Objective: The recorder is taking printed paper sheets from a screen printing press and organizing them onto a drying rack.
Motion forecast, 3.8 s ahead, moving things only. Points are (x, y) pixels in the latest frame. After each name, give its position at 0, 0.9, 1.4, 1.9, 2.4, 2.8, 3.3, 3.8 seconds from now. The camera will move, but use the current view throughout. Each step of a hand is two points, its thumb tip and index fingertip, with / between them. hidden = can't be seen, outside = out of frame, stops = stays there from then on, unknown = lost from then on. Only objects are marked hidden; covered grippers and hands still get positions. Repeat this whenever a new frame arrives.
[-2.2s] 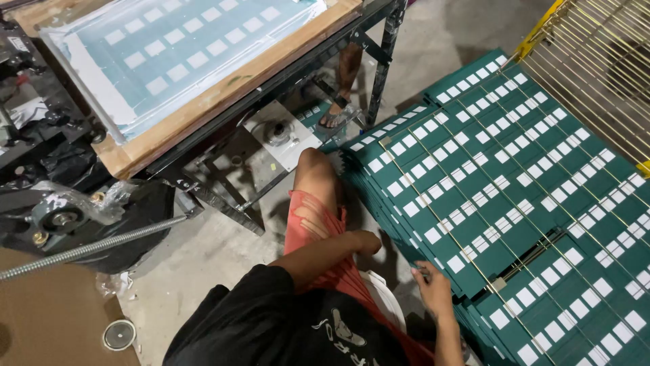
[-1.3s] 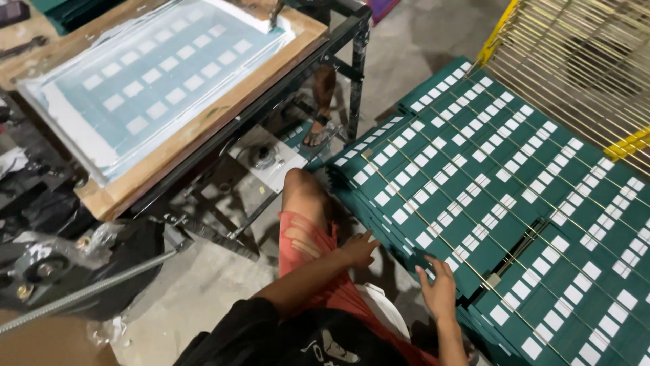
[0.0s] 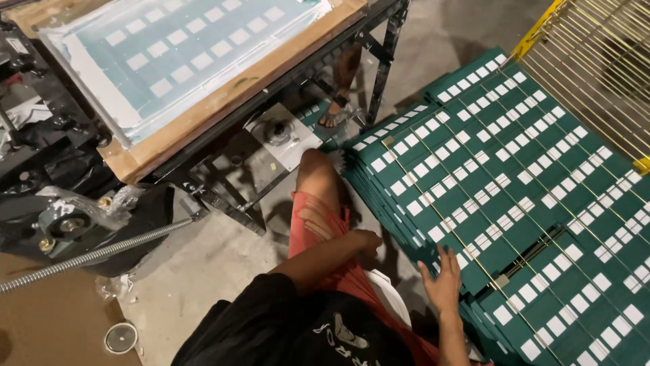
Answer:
left hand: (375, 256)/(377, 248) (375, 255)/(375, 248) (375, 254)/(377, 246) (372, 250)/(372, 250) (375, 245)/(375, 245) (382, 231)/(382, 227) (371, 237)/(374, 239) (376, 239)/(383, 242)
right hand: (419, 263)/(439, 246) (423, 263)/(444, 246) (423, 262)/(443, 247) (423, 259)/(444, 243) (430, 253)/(450, 239) (441, 261)/(458, 249) (511, 245)/(496, 224) (488, 237)/(498, 219)

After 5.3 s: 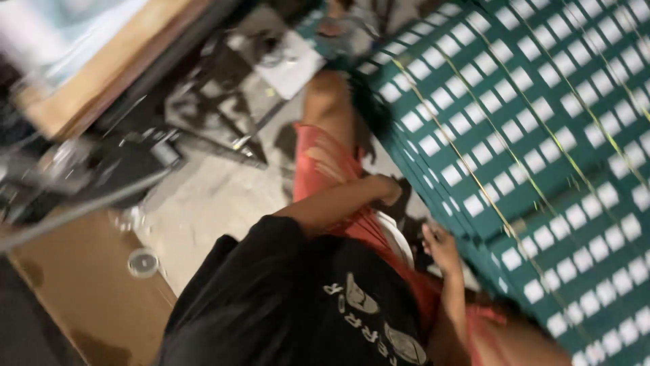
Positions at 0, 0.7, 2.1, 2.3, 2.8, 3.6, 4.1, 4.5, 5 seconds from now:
left hand: (374, 190)/(373, 189) (381, 203)/(384, 204) (382, 205)/(384, 206) (383, 205)/(387, 208) (384, 205)/(387, 206) (383, 202)/(385, 203) (382, 200)/(384, 202) (382, 199)/(385, 199) (389, 202)/(391, 204)

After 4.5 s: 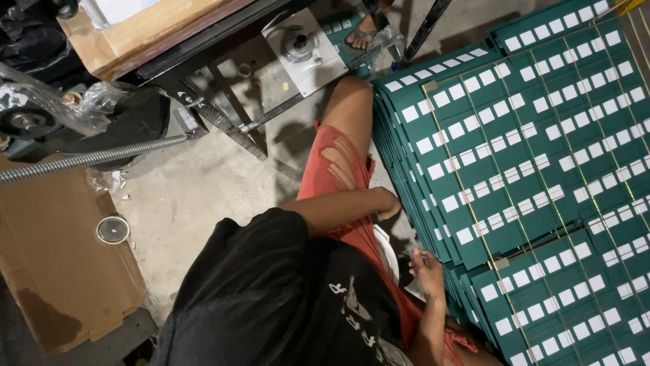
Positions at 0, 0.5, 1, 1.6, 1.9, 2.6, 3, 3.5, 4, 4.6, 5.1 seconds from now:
left hand: (376, 211)/(378, 212) (383, 216)/(384, 217) (469, 257)/(487, 243) outside outside outside outside outside stops
right hand: (415, 249)/(414, 252) (422, 255)/(419, 258) (464, 259)/(504, 266) outside outside outside outside outside outside stops

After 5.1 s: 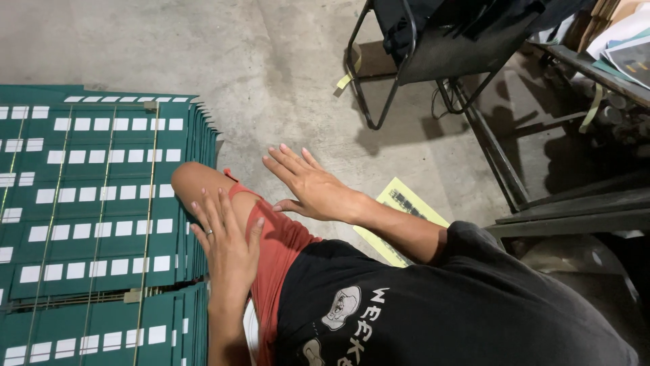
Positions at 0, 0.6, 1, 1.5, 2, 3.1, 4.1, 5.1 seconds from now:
left hand: (262, 218)/(219, 190) (265, 218)/(222, 190) (266, 218)/(222, 190) (267, 218)/(222, 191) (265, 217)/(219, 190) (235, 244)/(181, 233) (227, 297)/(212, 304) (229, 295)/(217, 298)
right hand: (276, 212)/(267, 158) (278, 211)/(268, 158) (277, 212)/(268, 158) (276, 212)/(264, 158) (274, 211)/(262, 158) (254, 227)/(229, 184) (224, 314)/(204, 307) (226, 313)/(214, 302)

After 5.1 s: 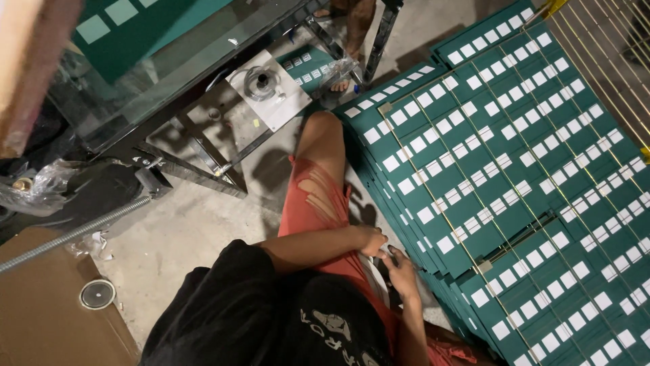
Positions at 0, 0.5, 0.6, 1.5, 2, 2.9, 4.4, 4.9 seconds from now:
left hand: (385, 258)/(382, 243) (386, 258)/(382, 243) (386, 258)/(382, 242) (393, 254)/(388, 239) (395, 231)/(408, 227) (395, 243)/(400, 241) (394, 247)/(403, 246) (385, 238)/(397, 233)
right hand: (383, 253)/(389, 246) (384, 253)/(388, 246) (384, 254)/(388, 246) (389, 250)/(393, 245) (387, 151)/(394, 143) (355, 73)/(348, 70) unknown

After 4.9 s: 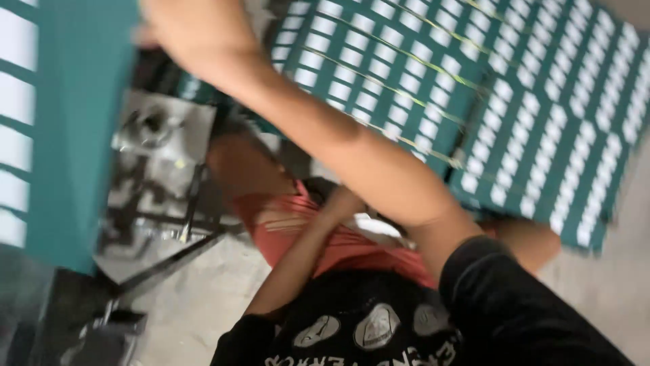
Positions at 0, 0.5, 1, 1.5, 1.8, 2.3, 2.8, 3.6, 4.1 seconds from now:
green sheet printed with white squares: hidden (474, 164) (504, 183) (435, 109) (415, 40) (382, 11) (373, 24) (367, 19) (366, 19)
left hand: (366, 197)/(373, 185) (327, 126)/(361, 127) (404, 173)/(418, 154) (350, 144)/(357, 121) (290, 90)/(291, 76) (279, 82)/(289, 61) (283, 81)/(294, 62) (281, 79)/(291, 60) (282, 72)/(292, 59)

